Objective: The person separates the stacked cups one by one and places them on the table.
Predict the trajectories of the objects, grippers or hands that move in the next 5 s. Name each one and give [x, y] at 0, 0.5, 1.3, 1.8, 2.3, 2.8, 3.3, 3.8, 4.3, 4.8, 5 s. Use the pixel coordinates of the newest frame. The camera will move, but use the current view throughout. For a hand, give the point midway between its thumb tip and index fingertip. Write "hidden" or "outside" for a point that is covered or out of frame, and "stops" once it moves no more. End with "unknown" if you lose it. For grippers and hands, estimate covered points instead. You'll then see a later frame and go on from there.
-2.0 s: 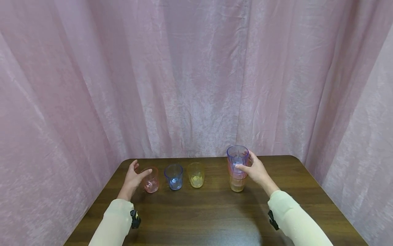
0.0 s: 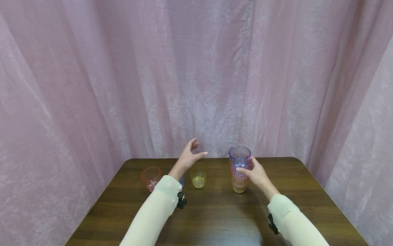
left hand: [200, 144] [214, 149] [229, 154] [235, 154] [236, 154] stops

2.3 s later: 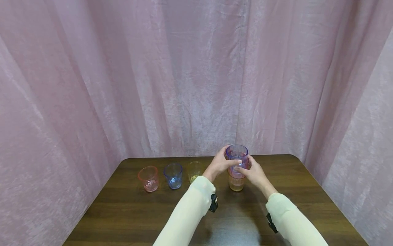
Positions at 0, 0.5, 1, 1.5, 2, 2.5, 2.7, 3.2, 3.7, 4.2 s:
blue translucent cup: [236, 158] [236, 158] [237, 158] [236, 157] [236, 158] [237, 157] [237, 157] [236, 156] [235, 152] [233, 148]
left hand: [233, 152] [233, 152] [233, 153] [234, 152] [234, 153] [235, 152] [235, 152] [234, 149] [232, 145] [228, 140]

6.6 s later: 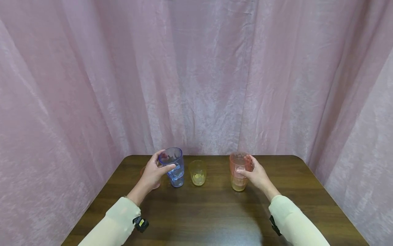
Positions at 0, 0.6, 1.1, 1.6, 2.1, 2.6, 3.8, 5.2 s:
blue translucent cup: [173, 163] [157, 175] [146, 188] [144, 195] [144, 198] [144, 197] [144, 200] [144, 200]
left hand: [168, 157] [152, 170] [142, 181] [140, 189] [139, 192] [139, 191] [158, 161] [224, 160]

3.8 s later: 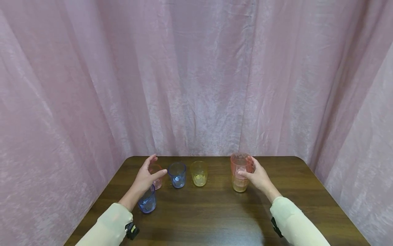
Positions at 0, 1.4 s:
left hand: [159, 161] [225, 160]

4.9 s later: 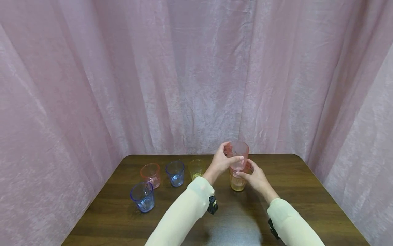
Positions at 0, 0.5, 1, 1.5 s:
pink translucent cup: [238, 156] [234, 153] [228, 154] hidden
left hand: [233, 148] [230, 147] [224, 147] unknown

